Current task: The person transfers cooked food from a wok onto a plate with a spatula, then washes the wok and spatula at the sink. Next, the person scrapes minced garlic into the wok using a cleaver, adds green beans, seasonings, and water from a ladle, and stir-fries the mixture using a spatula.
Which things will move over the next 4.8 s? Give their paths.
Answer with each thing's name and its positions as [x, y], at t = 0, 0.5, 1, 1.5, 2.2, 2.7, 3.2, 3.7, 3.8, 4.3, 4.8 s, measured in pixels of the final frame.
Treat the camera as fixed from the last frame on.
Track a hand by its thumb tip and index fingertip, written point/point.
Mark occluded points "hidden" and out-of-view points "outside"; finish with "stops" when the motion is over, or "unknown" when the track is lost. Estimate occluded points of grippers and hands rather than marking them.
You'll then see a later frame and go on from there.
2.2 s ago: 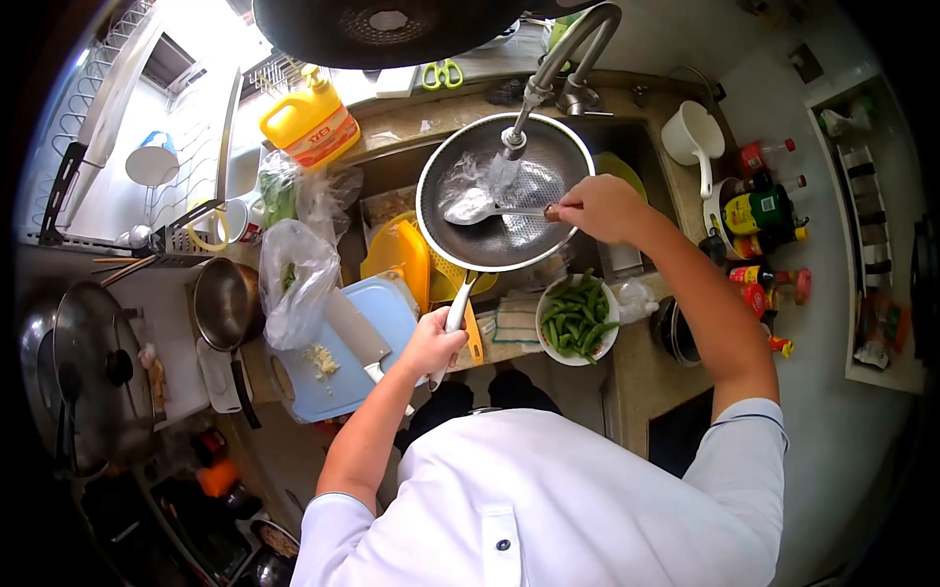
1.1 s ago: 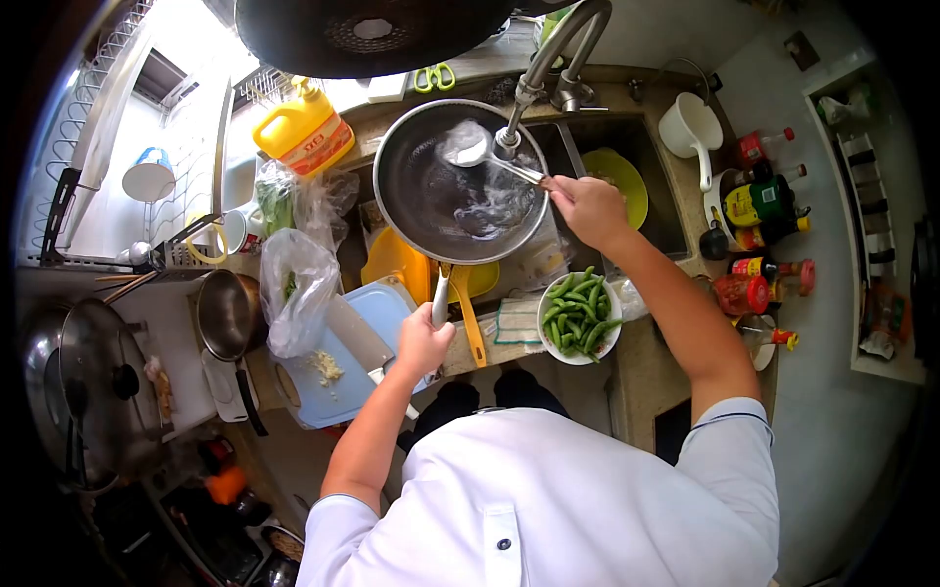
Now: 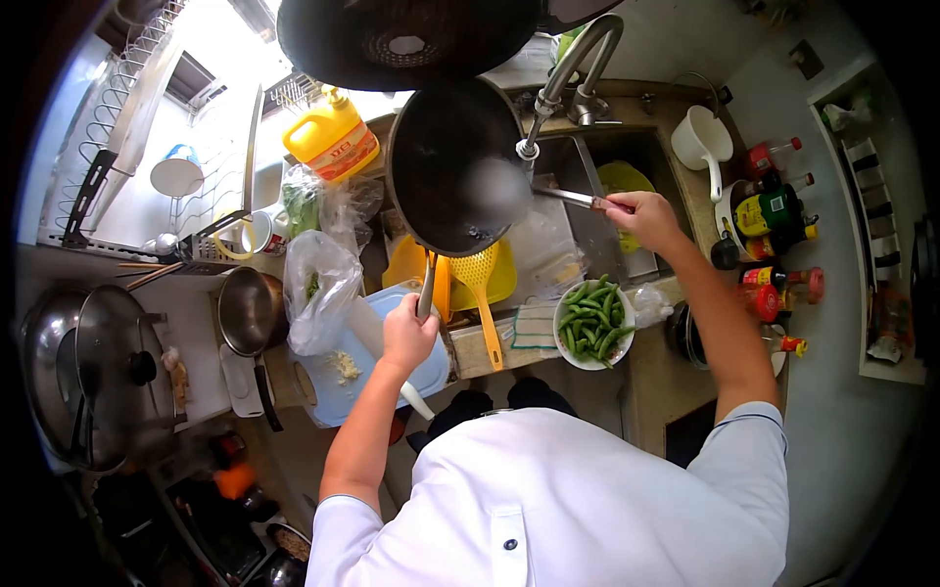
dark wok with steel handle: [457, 166] [443, 164] [411, 209] [427, 263] [754, 471] [751, 492] [753, 491] [761, 470] [759, 469] [756, 476] [752, 466]
metal spatula with reddish handle: [555, 192] [585, 194] [603, 235] [619, 253] [717, 497] [723, 507] stops
left hand: [431, 314]/[424, 302] [378, 312]/[372, 299] [313, 337]/[310, 321] [347, 409]/[344, 394] [643, 523]/[643, 515] [681, 523]/[678, 518] [717, 473]/[707, 467] [607, 110]/[609, 120] [607, 106]/[610, 118] [639, 138]/[634, 153] [700, 461]/[692, 466]
right hand: [607, 214]/[608, 208] [625, 237]/[620, 221] [647, 302]/[645, 288] [675, 389]/[676, 371] [697, 562]/[706, 553] [704, 551]/[705, 546] [713, 551]/[709, 541] [681, 518]/[679, 521] [679, 518]/[678, 522] [676, 522]/[679, 522] [676, 509]/[680, 509]

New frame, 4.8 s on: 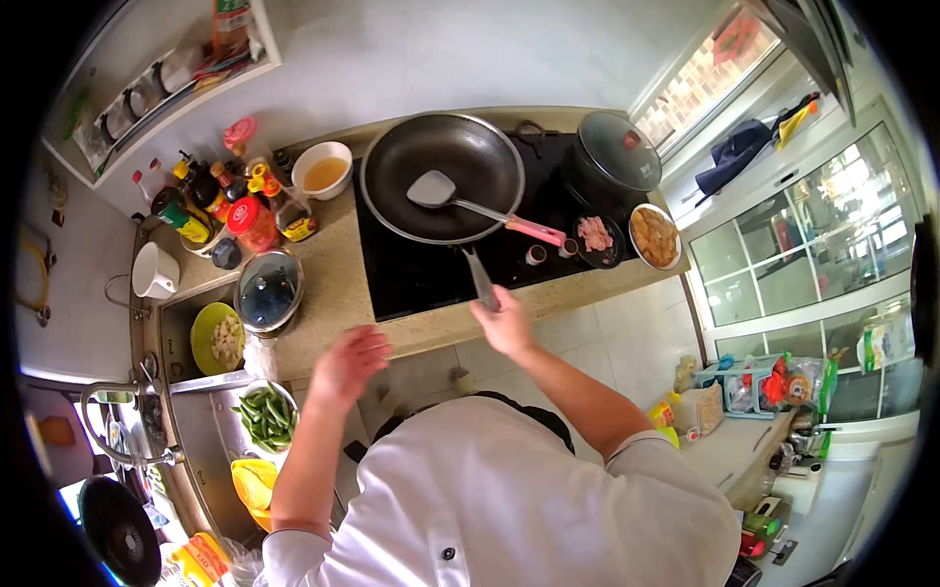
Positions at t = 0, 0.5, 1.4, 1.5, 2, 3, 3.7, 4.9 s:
metal spatula with reddish handle: [482, 210] [482, 210] [481, 215] [480, 213] [496, 183] [353, 304] [347, 320] [347, 320]
cleaver with white handle: [319, 564] [319, 564] [319, 564] [319, 564] [319, 564] [319, 564] [313, 568] [307, 579]
left hand: [355, 329]/[373, 330] [485, 294]/[496, 307] [483, 308]/[492, 317] [484, 306]/[494, 317] [429, 352]/[444, 358] [308, 513]/[320, 511] [338, 553]/[344, 548] [341, 571]/[339, 572]
right hand: [474, 303]/[480, 293] [538, 258]/[542, 241] [530, 263]/[534, 227] [536, 238]/[532, 226] [567, 234]/[566, 216] [389, 354]/[384, 351] [397, 415]/[401, 410] [336, 541]/[326, 532]

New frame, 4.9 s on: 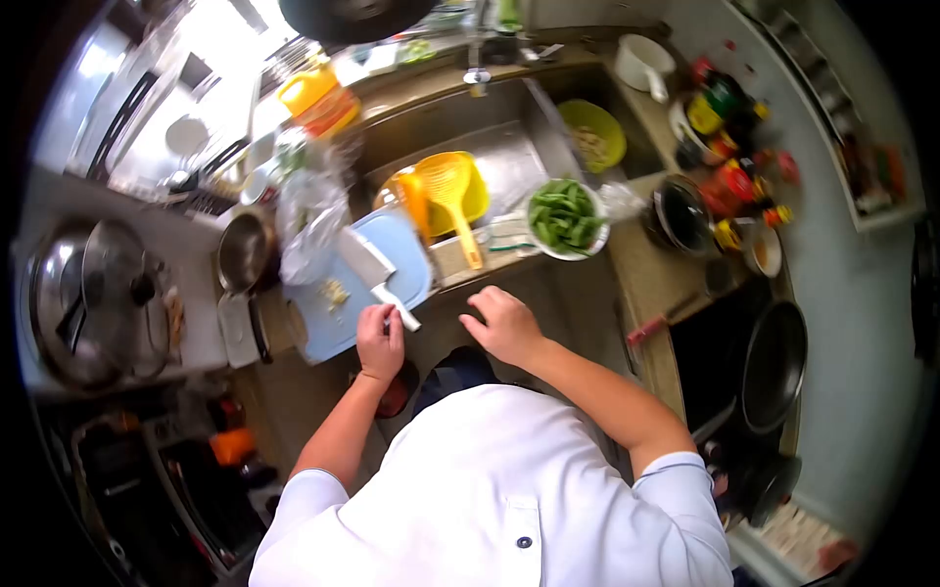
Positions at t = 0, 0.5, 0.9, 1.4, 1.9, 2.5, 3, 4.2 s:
cleaver with white handle: [369, 264] [352, 263] [372, 268] [339, 311] [346, 284] [363, 274] [419, 248] [791, 442]
minced garlic: [335, 293] [335, 293] [335, 293] [338, 285] [342, 277] [357, 270] [411, 242] [772, 390]
left hand: [395, 312]/[393, 309] [309, 278]/[300, 266] [312, 288]/[307, 276] [328, 288]/[314, 275] [340, 288]/[322, 275] [323, 297]/[310, 288] [352, 273]/[337, 261] [767, 432]/[782, 431]
right hand: [464, 319]/[475, 305] [400, 315]/[390, 285] [416, 297]/[422, 313] [360, 326]/[370, 342] [382, 311]/[390, 329] [405, 299]/[412, 321] [465, 285]/[462, 306] [762, 457]/[747, 456]

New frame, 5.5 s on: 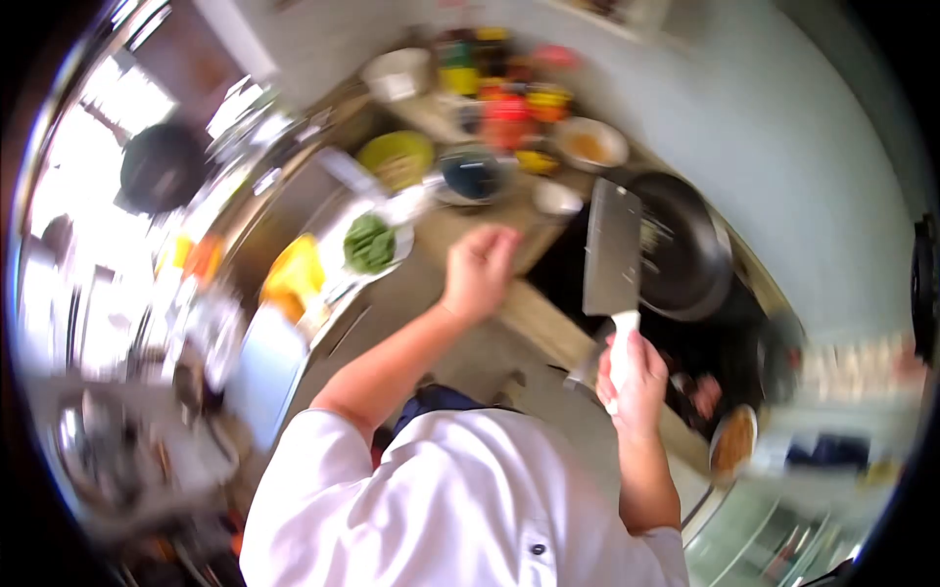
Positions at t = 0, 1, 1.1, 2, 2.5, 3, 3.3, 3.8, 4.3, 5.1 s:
cleaver with white handle: [614, 252] [207, 391] [197, 385] [218, 406] [319, 296] [753, 325] [745, 305] [430, 208] [257, 393] [265, 390]
left hand: [507, 238]/[513, 240] [258, 407]/[238, 403] [249, 406]/[230, 399] [270, 412]/[244, 404] [395, 322]/[409, 284] [681, 266]/[691, 242] [667, 261]/[663, 259] [524, 226]/[539, 233] [267, 393]/[274, 392] [352, 306]/[353, 318]
right hand: [635, 331]/[611, 344] [276, 397]/[289, 407] [268, 384]/[282, 393] [278, 414]/[289, 425] [451, 327]/[448, 349] [716, 348]/[698, 365] [717, 349]/[706, 357] [579, 275]/[585, 243] [321, 361]/[316, 339] [581, 332]/[614, 322]

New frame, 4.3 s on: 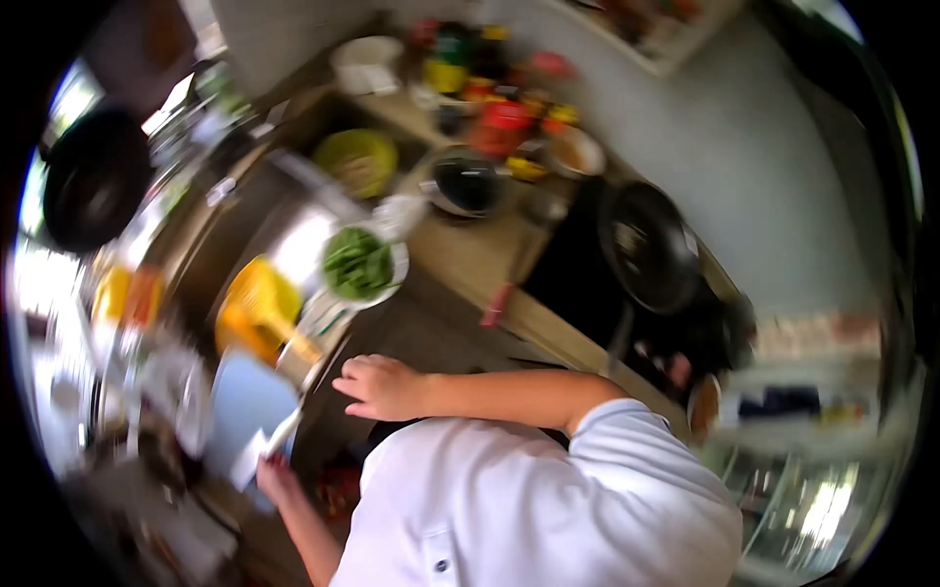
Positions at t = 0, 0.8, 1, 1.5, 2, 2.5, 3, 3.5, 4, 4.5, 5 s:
cleaver with white handle: [256, 455] [331, 476] [331, 476] hidden hidden hidden hidden hidden hidden hidden hidden
white bowl of golden oil: [573, 151] [573, 151] [573, 151] [573, 151] [573, 153] [562, 155] [597, 146] [631, 160] [652, 181] [673, 199] [662, 196]
left hand: [259, 448]/[266, 445] [363, 338]/[365, 351] [496, 293]/[476, 293] [516, 285]/[494, 279] [578, 169]/[573, 182] [566, 166]/[565, 167] [590, 151]/[587, 153] [620, 147]/[610, 157] [652, 165]/[633, 160] [675, 185]/[656, 175] [665, 177]/[643, 169]
right hand: [353, 412]/[341, 387] [604, 336]/[626, 323] [588, 336]/[604, 318] [569, 186]/[581, 190] [558, 309]/[561, 319] [582, 364]/[579, 364] [594, 381]/[594, 374] [613, 384]/[613, 375] [634, 396]/[634, 387] stops

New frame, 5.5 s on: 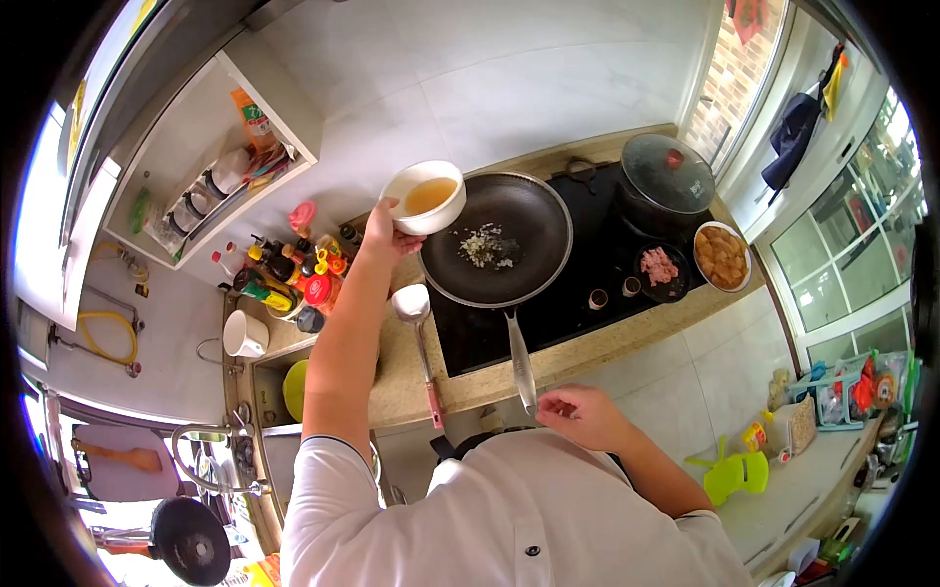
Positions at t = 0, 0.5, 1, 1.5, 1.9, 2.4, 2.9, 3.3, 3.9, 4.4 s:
metal spatula with reddish handle: [423, 354] [423, 354] [423, 354] [423, 354] [423, 354] [422, 359] [462, 243] [487, 246] [535, 246] [520, 232]
white bowl of golden oil: [425, 197] [381, 211] [383, 227] [390, 244] stops
left hand: [397, 199]/[413, 215] [367, 226]/[382, 224] [381, 244]/[386, 243] [389, 260]/[396, 261] [418, 317]/[406, 326] [454, 415]/[446, 421] [491, 370]/[478, 371] [406, 226]/[409, 221] [437, 232]/[440, 217] [401, 236]/[414, 229]
right hand: [541, 419]/[542, 407] [533, 420]/[534, 409] [545, 420]/[548, 407] [559, 417]/[563, 406] [547, 409]/[546, 397] [483, 446]/[483, 433] [497, 319]/[499, 324] [524, 271]/[522, 246] [580, 261]/[572, 247] [555, 240]/[549, 231]

